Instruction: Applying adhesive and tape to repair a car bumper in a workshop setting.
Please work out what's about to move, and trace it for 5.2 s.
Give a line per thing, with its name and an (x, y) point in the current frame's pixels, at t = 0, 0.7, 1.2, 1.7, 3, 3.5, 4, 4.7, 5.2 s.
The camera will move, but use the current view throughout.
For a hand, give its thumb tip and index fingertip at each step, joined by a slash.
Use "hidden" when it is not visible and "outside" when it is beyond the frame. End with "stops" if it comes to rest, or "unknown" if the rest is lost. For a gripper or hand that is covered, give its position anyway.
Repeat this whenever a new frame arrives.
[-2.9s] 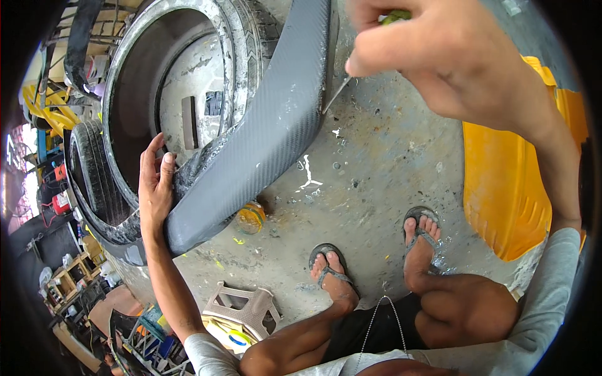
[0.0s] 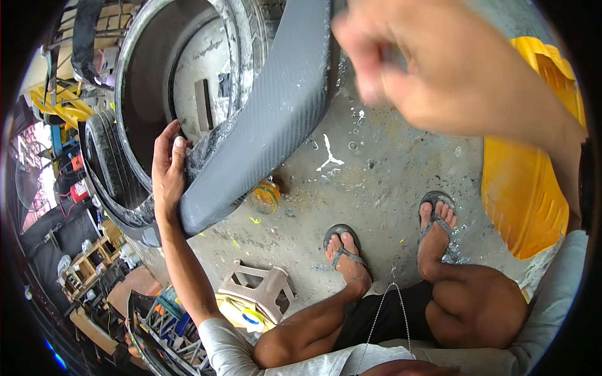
small metal knife with green-taped handle: (393, 58) (346, 125) (331, 119) (291, 119) hidden (333, 75) (344, 88) (343, 96) (378, 88)
left hand: (195, 158)/(193, 142) (185, 150)/(183, 133) stops
right hand: (468, 88)/(468, 75) (385, 144)/(358, 111) (364, 138)/(338, 105) (339, 120)/(327, 99) (399, 112)/(304, 84) (386, 80)/(331, 68) (373, 91)/(335, 78) (366, 109)/(352, 93) (402, 101)/(349, 50)

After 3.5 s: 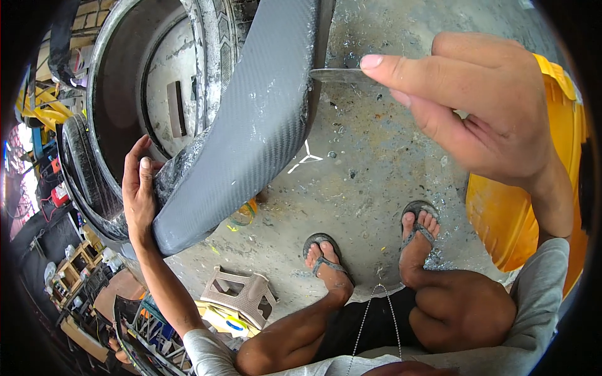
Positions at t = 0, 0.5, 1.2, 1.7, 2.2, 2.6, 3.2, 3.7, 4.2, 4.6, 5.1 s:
small metal knife with green-taped handle: (367, 76) (382, 92) (368, 101) (402, 97) (474, 116) (549, 156) (556, 164) (558, 256) (447, 293) (412, 324) (480, 361)
neon yellow tape roll with blue core: (235, 325) (235, 325) (235, 325) (235, 325) (235, 325) (235, 325) (235, 325) (235, 325) (235, 325) (237, 324) (190, 336)
left hand: (145, 157)/(145, 138) (145, 157)/(144, 136) (149, 156)/(148, 136) (150, 155)/(149, 136) (147, 154)/(144, 135) (122, 160)/(109, 139) (115, 270)/(98, 256) (256, 267)/(262, 259) (254, 275)/(255, 262) (238, 323)/(230, 322) (191, 346)/(193, 337)
right hand: (420, 91)/(374, 68) (411, 101)/(375, 79) (396, 119)/(378, 99) (424, 113)/(379, 52) (496, 145)/(476, 117) (557, 177)/(555, 159) (562, 171)/(561, 172) (551, 279)/(571, 242) (449, 305)/(457, 288) (420, 331)/(424, 330) (443, 365)/(463, 348)

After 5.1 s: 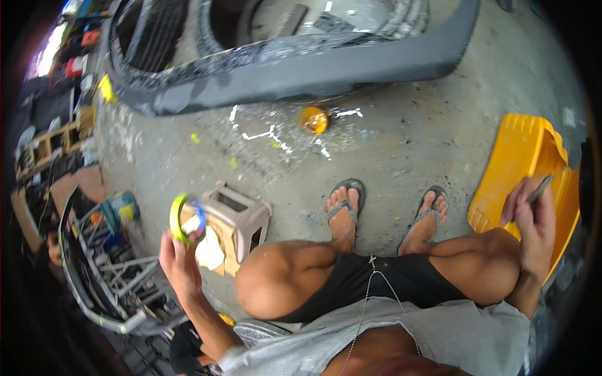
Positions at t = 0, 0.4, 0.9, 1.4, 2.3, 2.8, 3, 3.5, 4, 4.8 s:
small metal knife with green-taped handle: (536, 193) (486, 180) (475, 161) (467, 107) (477, 96) (473, 99) (465, 120) (445, 150) (474, 115) (481, 122)
neon yellow tape roll with blue core: (188, 219) (433, 174) (408, 170) (369, 188) (363, 188) (362, 189) stops
left hand: (177, 236)/(184, 227) (416, 151)/(424, 158) (387, 172)/(391, 164) (357, 201)/(362, 185) (354, 205)/(358, 190) (353, 204)/(359, 191) (351, 206)/(358, 192) stops
right hand: (518, 204)/(521, 202) (458, 188)/(451, 154) (455, 156)/(458, 134) (478, 115)/(460, 75) (487, 99)/(471, 67) (482, 105)/(469, 70) (472, 123)/(463, 101) (455, 152)/(445, 137) (477, 110)/(470, 87) (485, 119)/(480, 78)

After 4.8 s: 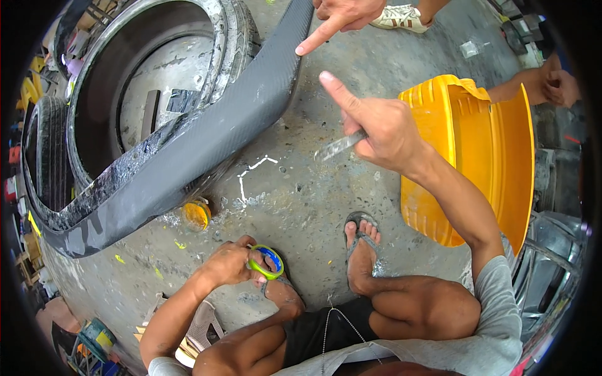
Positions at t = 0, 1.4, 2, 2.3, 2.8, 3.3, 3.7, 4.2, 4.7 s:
small metal knife with green-taped handle: (350, 141) (321, 115) (327, 175) (329, 154) (324, 91) (311, 96) (344, 163) (349, 235) (345, 230)
neon yellow tape roll with blue core: (265, 261) (257, 276) (256, 278) (254, 277) (252, 276) (253, 270) (261, 266) (259, 274) (260, 277)
left hand: (263, 281)/(266, 266) (255, 288)/(260, 273) (252, 287)/(257, 274) (252, 286)/(255, 273) (250, 284)/(254, 272) (249, 277)/(247, 263) (257, 281)/(255, 260) (255, 287)/(252, 265) (254, 286)/(253, 268)
right hand: (358, 130)/(321, 91) (324, 101)/(303, 66) (318, 164)/(333, 161) (320, 137)/(307, 121) (338, 94)/(298, 56) (325, 90)/(284, 55) (341, 166)/(310, 140) (353, 238)/(329, 228) (355, 228)/(325, 215)

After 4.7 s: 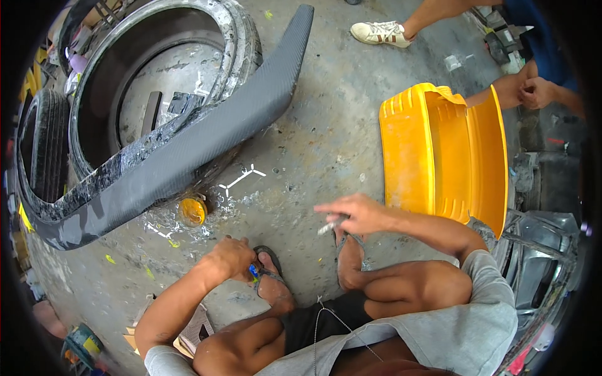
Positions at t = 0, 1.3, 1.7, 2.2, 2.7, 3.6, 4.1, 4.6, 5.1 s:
small metal knife with green-taped handle: (335, 223) (320, 103) (340, 98) (353, 92) (341, 77) (331, 81) (330, 82) (332, 80) (371, 100)
neon yellow tape roll with blue core: (253, 273) (252, 272) (243, 266) (136, 118) (198, 87) (182, 98) stops
left hand: (248, 282)/(246, 265) (249, 286)/(246, 275) (227, 297)/(221, 271) (136, 141)/(129, 134) (200, 105)/(182, 102) (186, 117)/(174, 118) (189, 117)/(176, 118) stops
right hand: (344, 221)/(316, 208) (326, 95)/(314, 87) (337, 98)/(317, 74) (352, 102)/(339, 87) (360, 89)/(337, 68) (347, 88)/(326, 73) (347, 87)/(325, 74) (348, 85)/(327, 73) (389, 110)/(367, 92)

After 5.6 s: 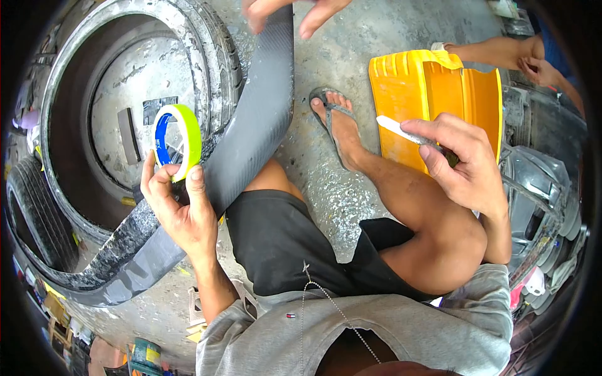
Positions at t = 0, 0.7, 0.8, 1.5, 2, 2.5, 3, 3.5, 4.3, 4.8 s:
small metal knife with green-taped handle: (417, 138) (349, 117) (346, 126) (336, 135) (370, 134) (362, 136) (370, 120) stops
neon yellow tape roll with blue core: (177, 143) (178, 137) (179, 136) (253, 267) (275, 255) (279, 273) (285, 274) stops
left hand: (196, 166)/(178, 165) (195, 161)/(179, 159) (196, 160)/(179, 158) (285, 297)/(240, 291) (291, 282)/(268, 273) (295, 299)/(275, 290) (295, 299)/(281, 285) (291, 300)/(282, 287) (295, 298)/(285, 285) (293, 300)/(281, 291)
right hand: (430, 152)/(412, 129) (372, 123)/(326, 85) (374, 134)/(328, 102) (357, 130)/(327, 127) (385, 134)/(362, 126) (376, 139)/(357, 131) (379, 121)/(364, 112) stops

